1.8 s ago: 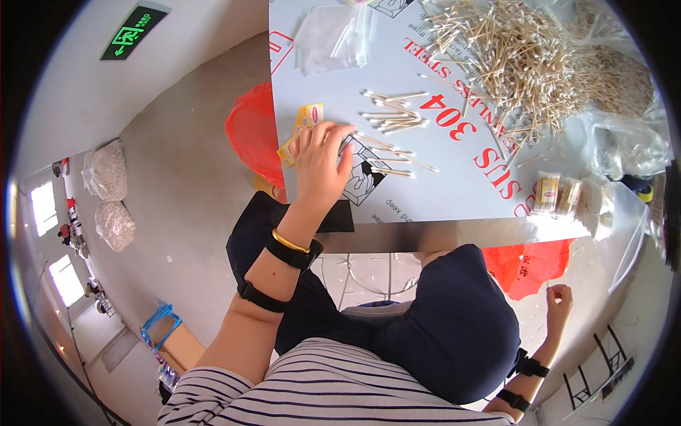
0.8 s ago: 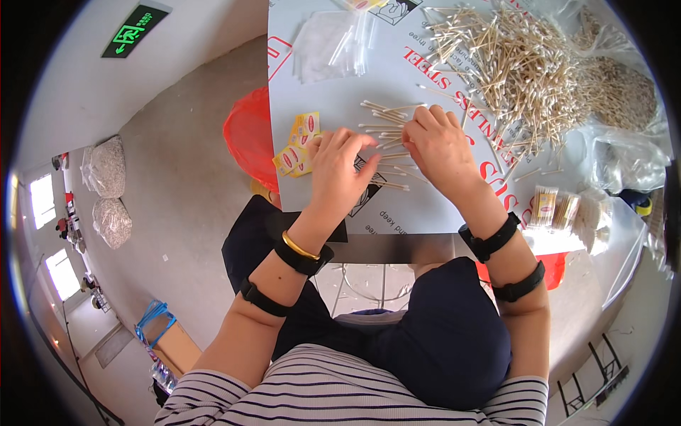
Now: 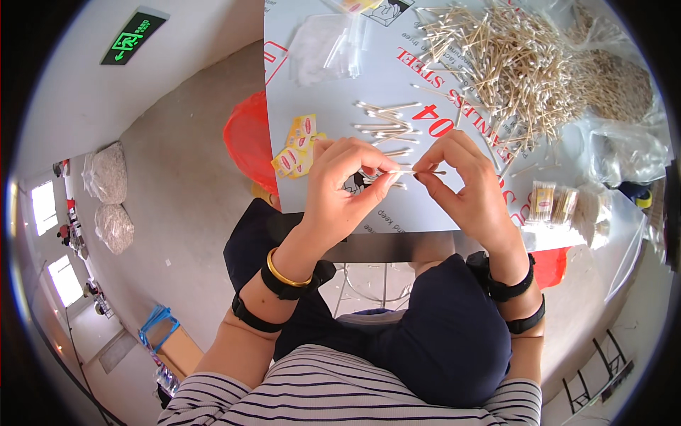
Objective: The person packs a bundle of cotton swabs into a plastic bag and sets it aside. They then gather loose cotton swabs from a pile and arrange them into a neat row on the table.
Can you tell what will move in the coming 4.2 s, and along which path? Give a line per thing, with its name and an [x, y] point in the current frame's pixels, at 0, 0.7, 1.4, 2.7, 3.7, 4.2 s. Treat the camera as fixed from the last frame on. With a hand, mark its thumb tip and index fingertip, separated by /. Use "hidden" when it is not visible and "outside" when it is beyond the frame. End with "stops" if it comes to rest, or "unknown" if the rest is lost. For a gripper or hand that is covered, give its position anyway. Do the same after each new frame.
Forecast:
row of cotton swabs: [387, 138] [387, 138] [387, 142] [387, 144] [393, 161] [394, 169]
single cotton swab: [415, 171] [552, 292] hidden hidden hidden hidden
left hand: [392, 175]/[390, 173] [370, 119]/[368, 102] [374, 110]/[375, 102] [374, 146]/[375, 144] [373, 155]/[394, 141] [369, 165]/[391, 141]
right hand: [422, 176]/[423, 168] [552, 294]/[551, 290] [505, 261]/[505, 261] [485, 254]/[484, 250] [490, 255]/[487, 252] [580, 309]/[575, 300]

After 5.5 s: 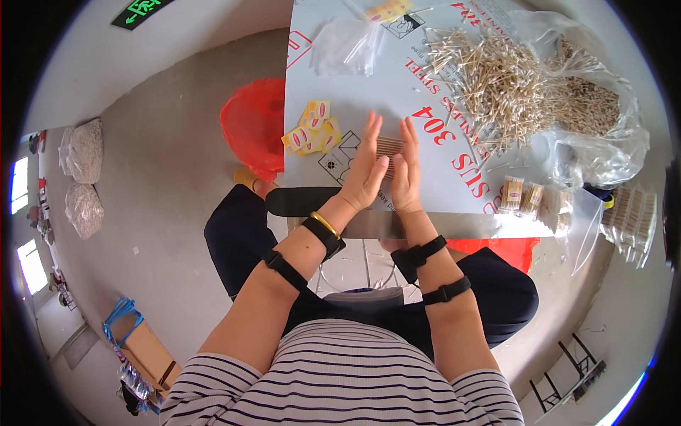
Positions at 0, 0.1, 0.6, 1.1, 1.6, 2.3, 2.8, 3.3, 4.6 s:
row of cotton swabs: [388, 155] [384, 157] [378, 152] [379, 151] [376, 152] [376, 154] [373, 163] [378, 164] [382, 164]
left hand: [386, 156]/[375, 115] [367, 155]/[357, 114] [354, 180]/[353, 146] [360, 182]/[372, 164] [364, 179]/[362, 148] [371, 181]/[361, 144] [370, 180]/[362, 144] [371, 183]/[369, 152] [390, 244]/[387, 237]
right hand: [397, 156]/[401, 122] [404, 159]/[414, 126] [363, 173]/[387, 133] [366, 171]/[387, 132] [367, 172]/[387, 132] [369, 172]/[387, 132] [369, 185]/[381, 145] [376, 176]/[384, 141] [479, 270]/[480, 266]

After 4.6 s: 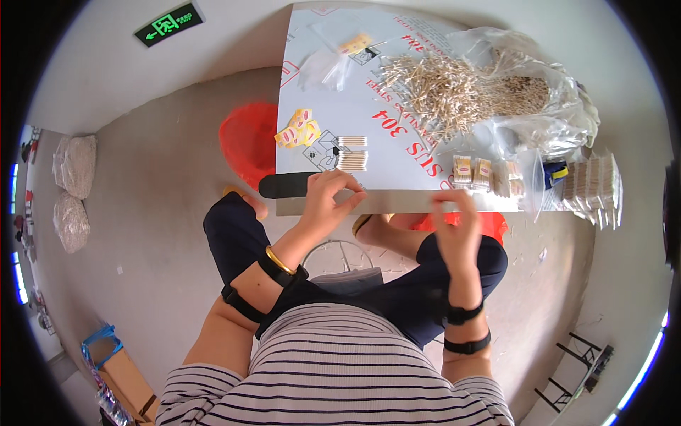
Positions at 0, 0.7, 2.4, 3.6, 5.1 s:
small bunch of cotton swabs: hidden hidden [440, 129] [441, 144] [382, 125]
left hand: [362, 195]/[360, 192] [346, 158]/[344, 143] [317, 167]/[322, 159] [339, 145]/[349, 130] [372, 145]/[370, 117]
right hand: [437, 204]/[437, 199] [424, 177]/[427, 167] [421, 141]/[424, 136] [441, 150]/[440, 146] [401, 143]/[398, 136]

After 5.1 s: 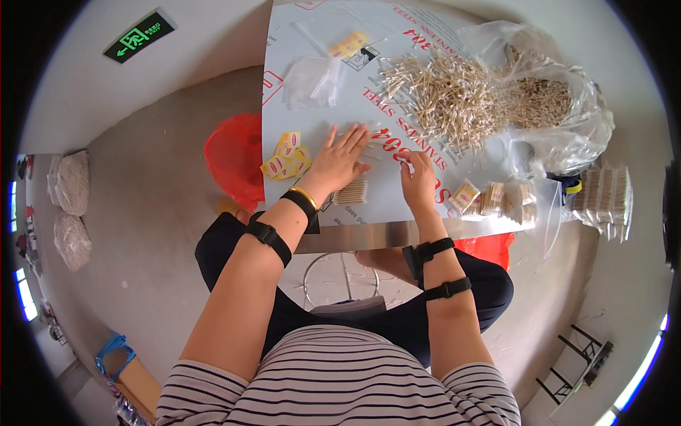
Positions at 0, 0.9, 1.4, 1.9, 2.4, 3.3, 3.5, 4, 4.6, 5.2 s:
small bunch of cotton swabs: [381, 142] [365, 133] [363, 135] [365, 140] [377, 135] [359, 128] stops
single cotton swab: hidden hidden hidden hidden hidden [370, 133] [372, 178] [415, 258] [434, 295] [437, 312]
left hand: [370, 166]/[368, 132] [356, 140]/[357, 124] [354, 126]/[353, 125] [353, 141]/[359, 136] [376, 137]/[377, 134] [369, 136]/[375, 124] [376, 177]/[379, 144] [422, 272]/[420, 218] [434, 301]/[441, 257] [433, 323]/[445, 280]
right hand: [404, 164]/[400, 155] [395, 154]/[398, 136] [393, 155]/[396, 137] [394, 154]/[396, 135] [391, 156]/[395, 137] [397, 153]/[401, 138] [393, 161]/[385, 159] [430, 262]/[420, 256] [451, 296]/[441, 291] [454, 309]/[445, 303]

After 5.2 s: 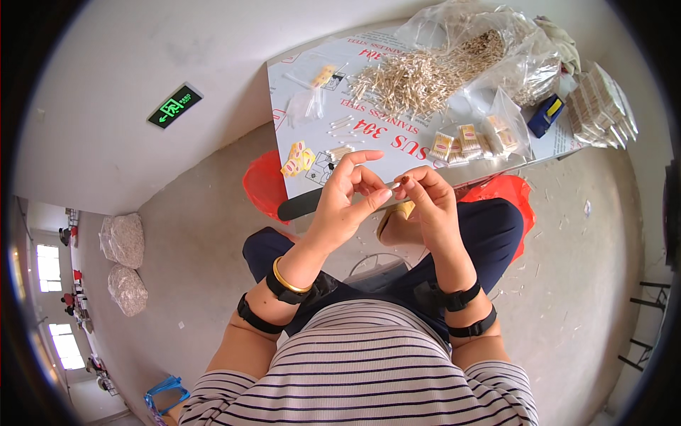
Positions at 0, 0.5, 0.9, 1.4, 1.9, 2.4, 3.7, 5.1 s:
single cotton swab: [392, 187] [389, 188] [377, 179] [372, 187] [371, 189] [346, 187] hidden hidden
left hand: [389, 194]/[381, 155] [384, 196]/[374, 155] [372, 184]/[359, 150] [363, 186]/[358, 160] [367, 186]/[362, 163] [343, 188]/[338, 180] [340, 130]/[345, 120] [350, 164]/[337, 143]
right hand: [405, 181]/[399, 181] [431, 172]/[424, 174] [397, 203]/[397, 193] [372, 191]/[364, 181] [376, 189]/[376, 186] [374, 176]/[377, 172] [367, 138]/[365, 135] [380, 115]/[375, 110]

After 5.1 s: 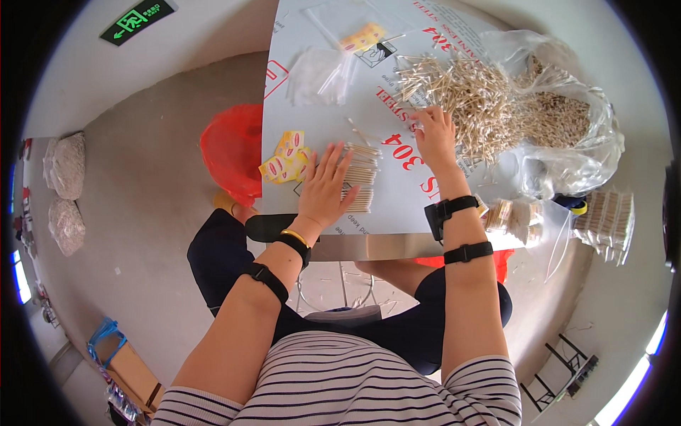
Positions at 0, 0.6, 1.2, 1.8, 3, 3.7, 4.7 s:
few cotton swabs: [419, 113] [361, 120] [368, 124] [368, 123] [370, 124] [370, 124] [357, 146]
right hand: [417, 127]/[413, 118] [362, 134]/[368, 115] [385, 122]/[381, 115] [385, 122]/[385, 120] [444, 198]/[442, 189] [456, 206]/[457, 195] [371, 147]/[362, 143]

